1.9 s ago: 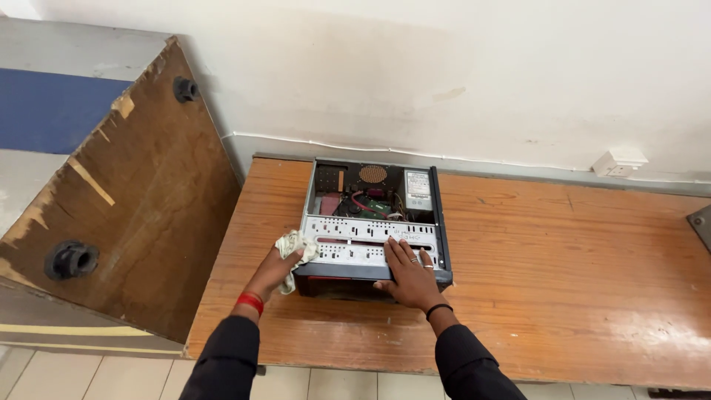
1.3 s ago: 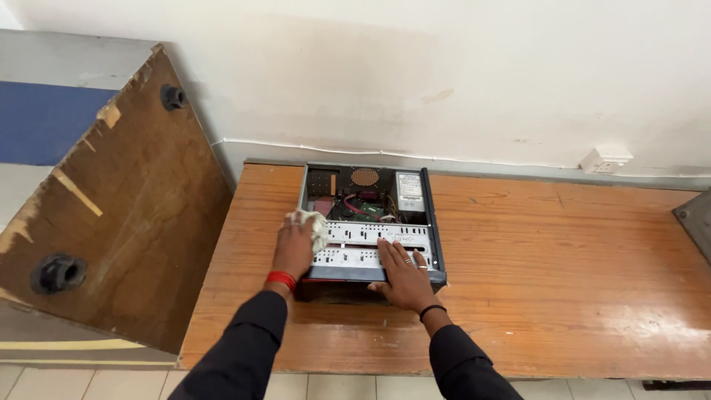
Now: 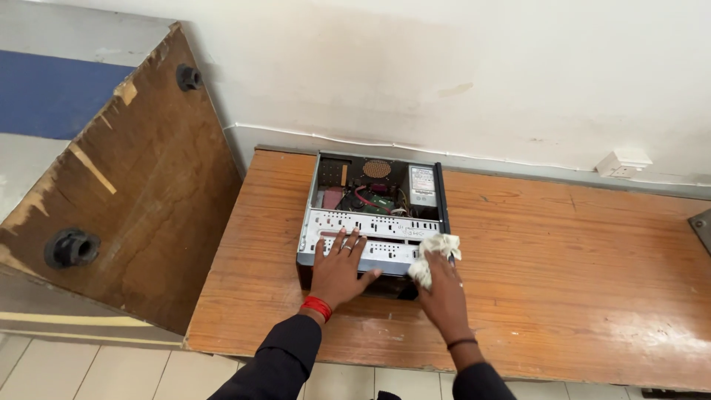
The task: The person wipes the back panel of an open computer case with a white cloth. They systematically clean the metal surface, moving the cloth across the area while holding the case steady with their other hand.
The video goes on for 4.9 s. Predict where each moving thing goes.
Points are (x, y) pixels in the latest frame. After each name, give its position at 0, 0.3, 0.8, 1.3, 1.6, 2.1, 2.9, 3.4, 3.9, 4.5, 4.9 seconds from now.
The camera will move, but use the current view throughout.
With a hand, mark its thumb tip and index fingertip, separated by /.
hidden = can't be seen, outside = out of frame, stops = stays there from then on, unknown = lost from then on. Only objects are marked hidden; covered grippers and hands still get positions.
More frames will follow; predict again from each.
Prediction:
white cloth: (435, 254) (412, 227) (458, 264) (366, 289) (416, 299) (337, 292) (338, 292) (382, 298) (347, 284) (398, 226) (403, 224)
left hand: (380, 270)/(362, 236) (380, 277)/(362, 235) (374, 279)/(361, 235) (369, 266)/(365, 238) (369, 260)/(366, 240) (368, 268)/(368, 247) (367, 272)/(368, 249) (365, 269)/(367, 248) (362, 259)/(365, 244) (354, 286)/(362, 238) (359, 280)/(345, 226)
right hand: (419, 279)/(429, 249) (389, 252)/(399, 225) (456, 276)/(465, 262) (357, 292)/(376, 285) (417, 292)/(428, 293) (318, 287)/(339, 280) (312, 308)/(313, 294) (355, 304)/(363, 301) (348, 286)/(342, 280) (390, 257)/(398, 232) (403, 246)/(409, 234)

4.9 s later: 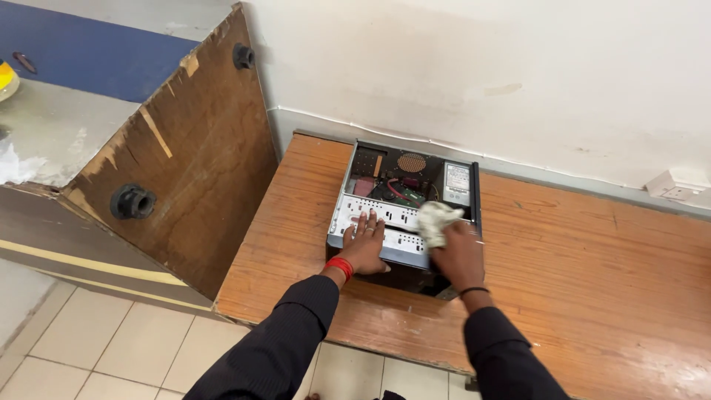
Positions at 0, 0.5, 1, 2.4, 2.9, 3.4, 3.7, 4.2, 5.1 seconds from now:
white cloth: (437, 221) (390, 216) (469, 244) (453, 247) (411, 222) (402, 220) (398, 223) (396, 219) (381, 222)
left hand: (387, 271)/(378, 217) (380, 277)/(381, 219) (379, 276)/(384, 218) (366, 257)/(386, 222) (370, 258)/(377, 210) (376, 267)/(371, 203) (381, 268)/(373, 206) (381, 268)/(374, 208) (390, 247)/(380, 205)
right hand: (435, 242)/(442, 232) (390, 241)/(394, 214) (473, 266)/(475, 245) (455, 268)/(456, 250) (411, 236)/(409, 225) (393, 237)/(387, 220) (404, 235)/(398, 224) (399, 231)/(391, 224) (386, 226)/(400, 195)

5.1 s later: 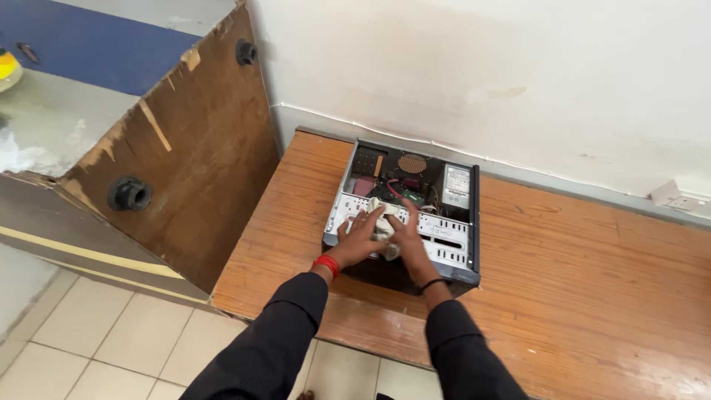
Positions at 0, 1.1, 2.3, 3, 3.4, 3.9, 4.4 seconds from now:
white cloth: (382, 226) (352, 191) (344, 210) (395, 233) (440, 240) (393, 230) (460, 242)
left hand: (390, 251)/(382, 208) (356, 193)/(342, 170) (346, 219)/(325, 204) (394, 258)/(386, 205) (383, 261)/(378, 222) stops
right hand: (387, 230)/(402, 199) (388, 276)/(396, 234) (398, 278)/(396, 235) (391, 260)/(410, 231) (434, 252)/(453, 245) (389, 246)/(396, 225) (471, 258)/(475, 249)

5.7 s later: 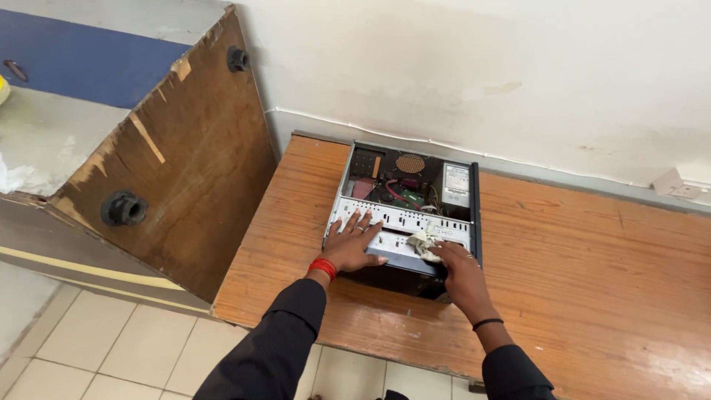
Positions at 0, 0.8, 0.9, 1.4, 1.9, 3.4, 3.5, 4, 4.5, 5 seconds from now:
white cloth: (424, 244) (444, 236) (440, 232) (422, 232) (421, 228) (409, 228) (385, 229) (437, 230) (378, 238) (340, 213)
left hand: (384, 263)/(380, 222) (385, 262)/(368, 211) (385, 263)/(368, 212) (383, 262)/(376, 222) (383, 262)/(378, 223) (382, 261)/(373, 221) (382, 262)/(372, 221) (381, 262)/(374, 219) (383, 256)/(371, 220) (334, 220)/(330, 198)
right hand: (450, 264)/(432, 247) (464, 259)/(451, 234) (451, 258)/(444, 231) (436, 266)/(422, 237) (423, 262)/(418, 233) (418, 258)/(409, 236) (397, 254)/(386, 234) (447, 255)/(438, 232) (396, 240)/(415, 205) (403, 269)/(417, 238)

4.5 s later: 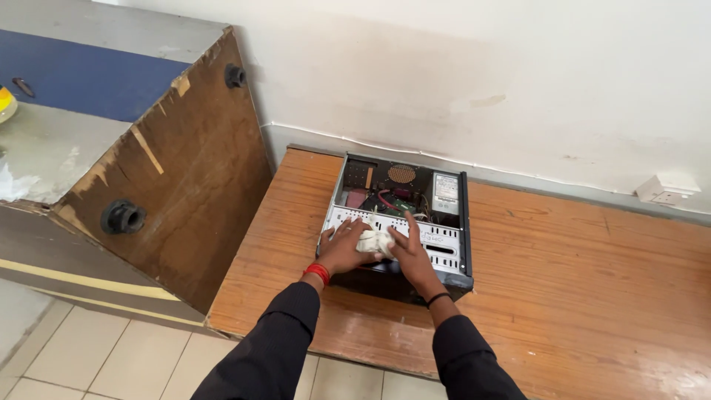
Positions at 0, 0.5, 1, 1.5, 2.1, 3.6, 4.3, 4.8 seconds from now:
white cloth: (375, 242) (339, 218) (339, 206) (338, 208) (318, 227) (311, 221) (408, 246) (397, 226)
left hand: (381, 260)/(369, 226) (333, 225)/(329, 204) (343, 212)/(333, 211) (342, 215)/(334, 216) (325, 227)/(327, 234) (311, 238)/(319, 231) (387, 247)/(398, 235) (384, 235)/(380, 227)
right hand: (393, 243)/(411, 209) (401, 272)/(414, 242) (402, 282)/(410, 244) (404, 284)/(411, 244) (404, 285)/(411, 246) (406, 285)/(413, 245) (406, 286)/(416, 255) (404, 285)/(428, 235)

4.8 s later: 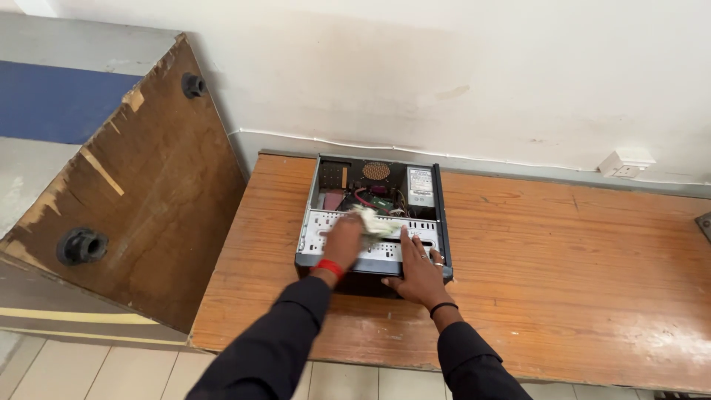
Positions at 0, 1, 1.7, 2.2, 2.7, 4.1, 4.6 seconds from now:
white cloth: (373, 223) (412, 245) (430, 256) (338, 286) (414, 286) (355, 291) (452, 280)
left hand: (360, 233)/(357, 226) (344, 242)/(334, 222) (341, 241)/(336, 223) (346, 242)/(340, 221) (353, 262)/(347, 228) stops
right hand: (385, 281)/(404, 229) (416, 263)/(416, 241) (443, 280)/(433, 257) (348, 305)/(346, 283) (405, 296)/(426, 288) (357, 291)/(352, 284) (444, 280)/(460, 280)

